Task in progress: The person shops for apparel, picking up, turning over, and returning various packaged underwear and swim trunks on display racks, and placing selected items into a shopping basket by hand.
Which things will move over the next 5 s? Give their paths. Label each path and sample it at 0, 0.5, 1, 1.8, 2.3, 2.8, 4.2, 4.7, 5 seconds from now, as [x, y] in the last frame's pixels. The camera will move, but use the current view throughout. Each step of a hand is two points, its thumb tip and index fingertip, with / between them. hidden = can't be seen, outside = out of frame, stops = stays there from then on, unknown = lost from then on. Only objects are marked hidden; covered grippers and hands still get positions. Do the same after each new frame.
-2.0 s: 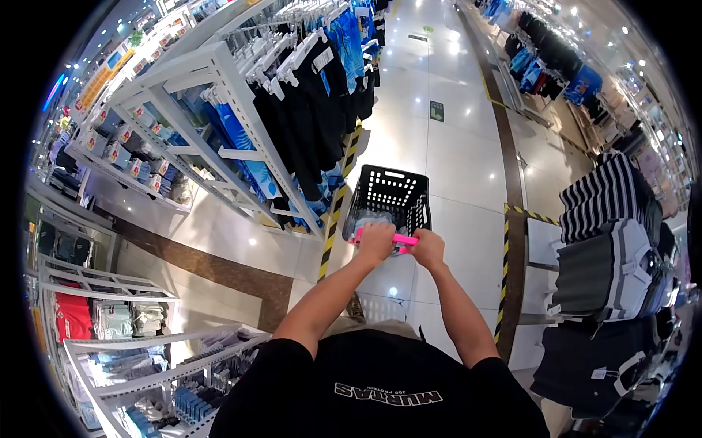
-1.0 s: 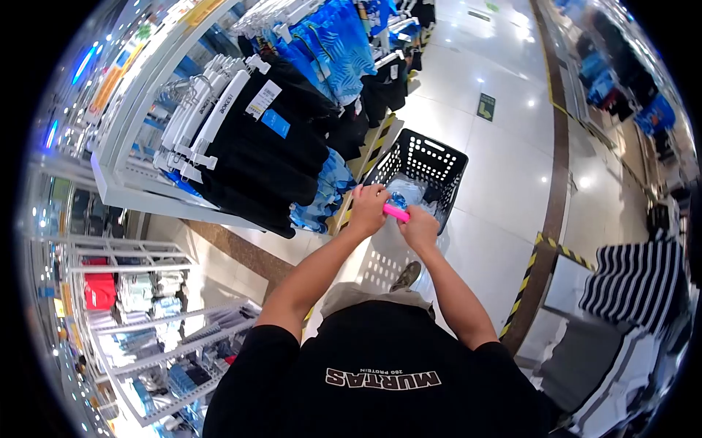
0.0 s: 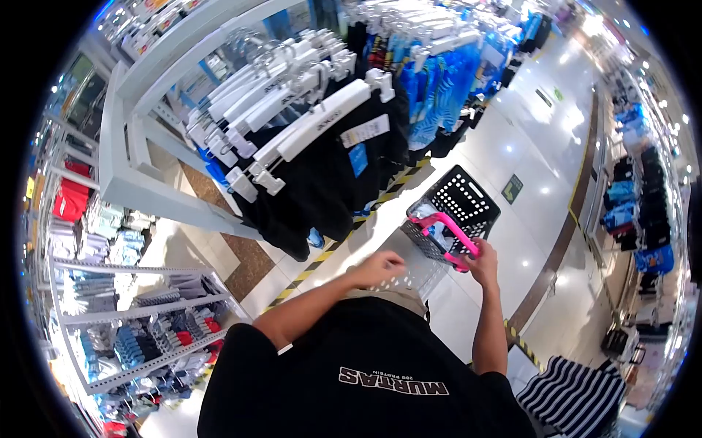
black shopping basket with pink handle: [453, 214] [431, 244] stops
black swim trunks on white hanger: [327, 175] [331, 184] [330, 216] [394, 198] [446, 230] [442, 232] [352, 221] hidden hidden
black swim trunks on white hanger: [269, 208] [269, 208] [269, 208] [269, 208] [269, 208] [269, 208] [269, 198] [303, 190] [367, 209]
left hand: [403, 270]/[402, 265] [326, 243]/[328, 243] [299, 251]/[273, 241] [358, 237]/[358, 240] [414, 309]/[418, 287] [407, 261]/[404, 237] [291, 229]/[285, 224] [317, 259]/[315, 237] [367, 280]/[368, 265]
right hand: [464, 251]/[473, 241] [341, 127]/[336, 90] [365, 123]/[363, 105] [467, 174]/[481, 163] [473, 153]/[477, 137] [459, 150]/[442, 142] [319, 125]/[314, 88] [357, 105]/[374, 81] [425, 134]/[441, 123]

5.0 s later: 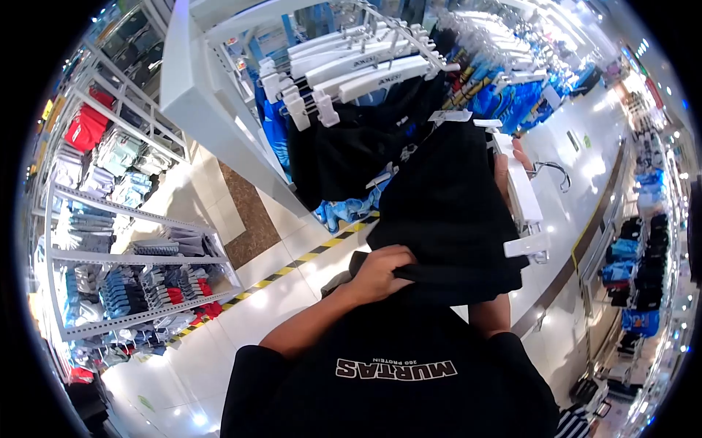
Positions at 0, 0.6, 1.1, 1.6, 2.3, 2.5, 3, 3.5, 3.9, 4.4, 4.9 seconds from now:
black shopping basket with pink handle: [464, 249] [464, 249] [464, 249] [464, 249] [464, 249] [464, 249] [464, 249] [511, 230] [524, 231] [552, 223] [558, 204]
black swim trunks on white hanger: hidden hidden [462, 304] [419, 226] [377, 183] [375, 182] [363, 176] [387, 158] stops
black swim trunks on white hanger: [444, 214] [471, 259] [455, 241] [386, 217] [335, 194] [332, 192] [322, 189] hidden hidden hidden hidden
left hand: [409, 279]/[415, 265] [426, 306]/[423, 295] [410, 287]/[417, 280] [382, 237]/[381, 213] [345, 217]/[343, 211] [335, 212]/[335, 209] [334, 214]/[333, 206] [335, 245]/[327, 239] [345, 278]/[337, 281] [435, 249]/[426, 250] [454, 208]/[449, 206]
right hand: [495, 157]/[510, 151] [517, 216]/[532, 213] [498, 204]/[516, 203] [461, 144]/[474, 135] [417, 112]/[417, 86] [412, 109]/[415, 87] [412, 121]/[430, 76] [473, 231]/[487, 222] [485, 230]/[489, 232] [520, 204]/[522, 204] [537, 182]/[539, 180]

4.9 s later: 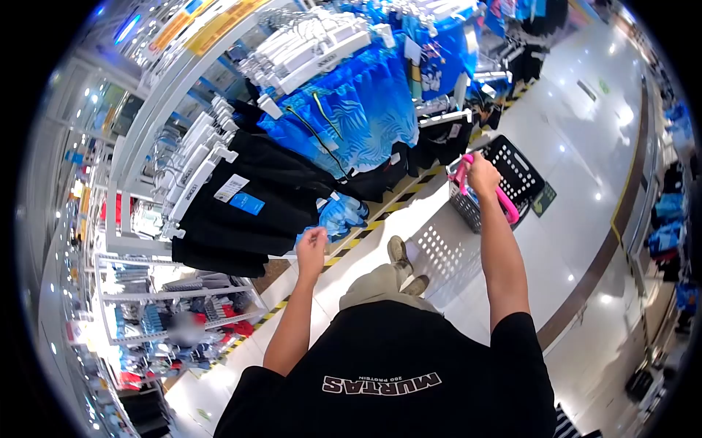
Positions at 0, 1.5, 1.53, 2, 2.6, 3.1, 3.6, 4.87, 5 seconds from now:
black shopping basket with pink handle: [497, 183] [436, 92] stops
blue leaf-print swim trunks on hanger: [346, 115] [347, 118] [346, 117] [340, 135] [418, 156] [460, 162] [429, 164] [416, 184] [410, 211]
cartoon-print swim trunks on hanger: hidden [330, 97] [330, 97] [330, 97] [330, 97] [330, 97] [330, 97] [388, 109] [408, 125]
left hand: [324, 232]/[324, 229] [291, 119]/[287, 116] [291, 121]/[286, 118] [301, 138]/[285, 127] [372, 180]/[366, 177] [412, 205]/[401, 192] [376, 194]/[378, 168] [358, 117]/[342, 108] [374, 127]/[355, 115]
right hand: [465, 161]/[472, 158] [358, 60]/[355, 31] [352, 62]/[347, 32] [339, 67]/[330, 52] [410, 71]/[425, 59] [452, 80]/[455, 79] [409, 89]/[418, 80] [397, 84]/[405, 61] [400, 100]/[400, 74]

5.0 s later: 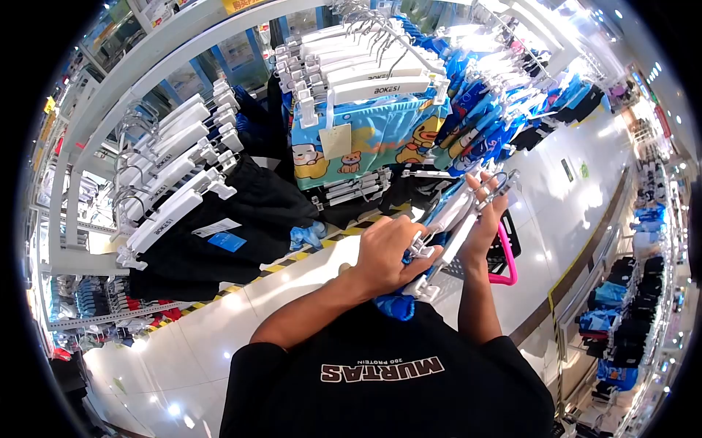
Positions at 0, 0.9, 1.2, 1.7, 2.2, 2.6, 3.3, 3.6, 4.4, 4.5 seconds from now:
blue leaf-print swim trunks on hanger: [404, 293] [436, 313] [395, 239] [366, 196] [388, 229] [392, 210] [377, 286] [377, 296] [419, 311] [420, 312]
cartoon-print swim trunks on hanger: [437, 214] [426, 241] [344, 189] [317, 158] [325, 196] [336, 193] [336, 202] [319, 199] [316, 227] [325, 218]
left hand: [436, 250]/[425, 232] [396, 272]/[389, 268] [348, 212]/[348, 204] [325, 199]/[321, 186] [325, 189]/[328, 182] [314, 193]/[329, 193] [292, 175]/[334, 152] [247, 175]/[291, 134] [282, 197]/[308, 171] [303, 179]/[339, 156]
right hand: [455, 203]/[472, 179] [459, 192]/[482, 178] [430, 126]/[438, 108] [404, 122]/[408, 91] [420, 137]/[433, 107] [431, 145]/[442, 124] [388, 232]/[401, 209] [385, 237]/[394, 213] [399, 266]/[394, 251] [393, 273]/[383, 251]

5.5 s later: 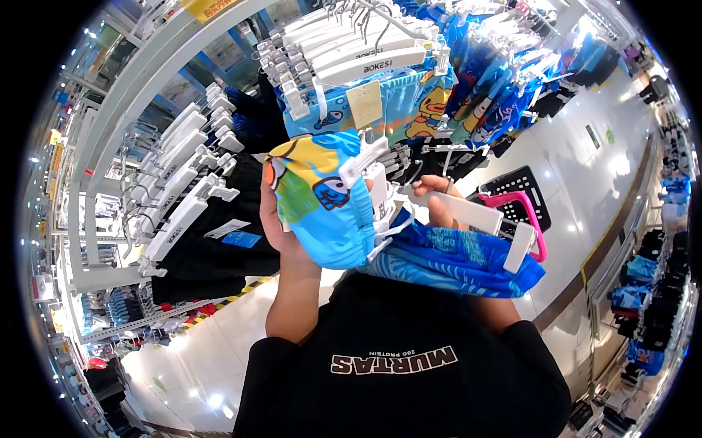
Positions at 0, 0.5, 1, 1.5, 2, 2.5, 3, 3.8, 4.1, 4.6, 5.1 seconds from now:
blue leaf-print swim trunks on hanger: [455, 263] [468, 266] [452, 280] [443, 286] [433, 265] [422, 273] [410, 266] [399, 268] [398, 269] [405, 270] [394, 253]
cartoon-print swim trunks on hanger: [324, 197] [322, 200] [378, 190] [411, 214] [397, 187] [389, 203] [394, 193] [399, 204] [397, 206] [393, 193] [400, 181]
left hand: [262, 173]/[305, 134] [263, 187]/[284, 157] [341, 197]/[322, 177] [413, 192]/[419, 179] [382, 182]/[389, 172] [385, 195]/[395, 185] [386, 188]/[385, 175] [391, 201]/[391, 188] [385, 201]/[382, 189] [381, 187]/[373, 174] [378, 155]/[370, 139]
right hand: [430, 198]/[425, 179] [432, 187]/[440, 185] [451, 175]/[462, 172] [442, 194]/[452, 191] [453, 198]/[462, 173] [434, 215]/[423, 185] [445, 209]/[442, 194] [436, 201]/[434, 179] [447, 194]/[453, 190] [444, 214]/[447, 199] [444, 197]/[453, 183]

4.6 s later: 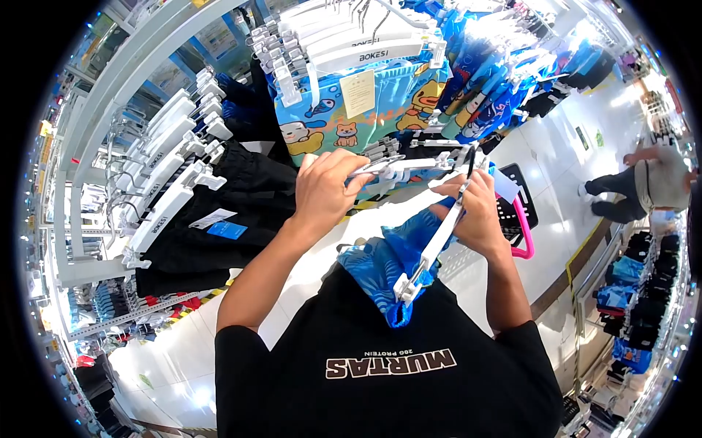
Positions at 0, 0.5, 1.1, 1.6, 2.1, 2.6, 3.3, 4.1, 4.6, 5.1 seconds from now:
black shopping basket with pink handle: [507, 210] [507, 210] [507, 210] [507, 210] [507, 210] [507, 210] [507, 205] [547, 213] [556, 212] [552, 199]
blue leaf-print swim trunks on hanger: [393, 263] [382, 246] [393, 242] [372, 182] [353, 149] [363, 152] [367, 135] stops
cartoon-print swim trunks on hanger: [384, 184] [391, 171] [389, 115] [330, 107] [330, 107] hidden hidden hidden hidden hidden
left hand: [372, 178]/[363, 164] [370, 145]/[363, 128] [373, 70]/[359, 55] [263, 93]/[294, 88] [287, 137]/[279, 133] [300, 142]/[280, 131] [324, 283]/[315, 285] [417, 256]/[412, 254] [460, 216]/[454, 224] [493, 153]/[476, 138]
right hand: [435, 207]/[438, 192] [436, 189]/[445, 175] [444, 187]/[454, 175] [421, 100]/[416, 87] [380, 94]/[378, 75] [417, 125]/[425, 110] [515, 212]/[529, 201] [532, 210]/[534, 218] [551, 200]/[552, 204] [562, 190]/[565, 194]

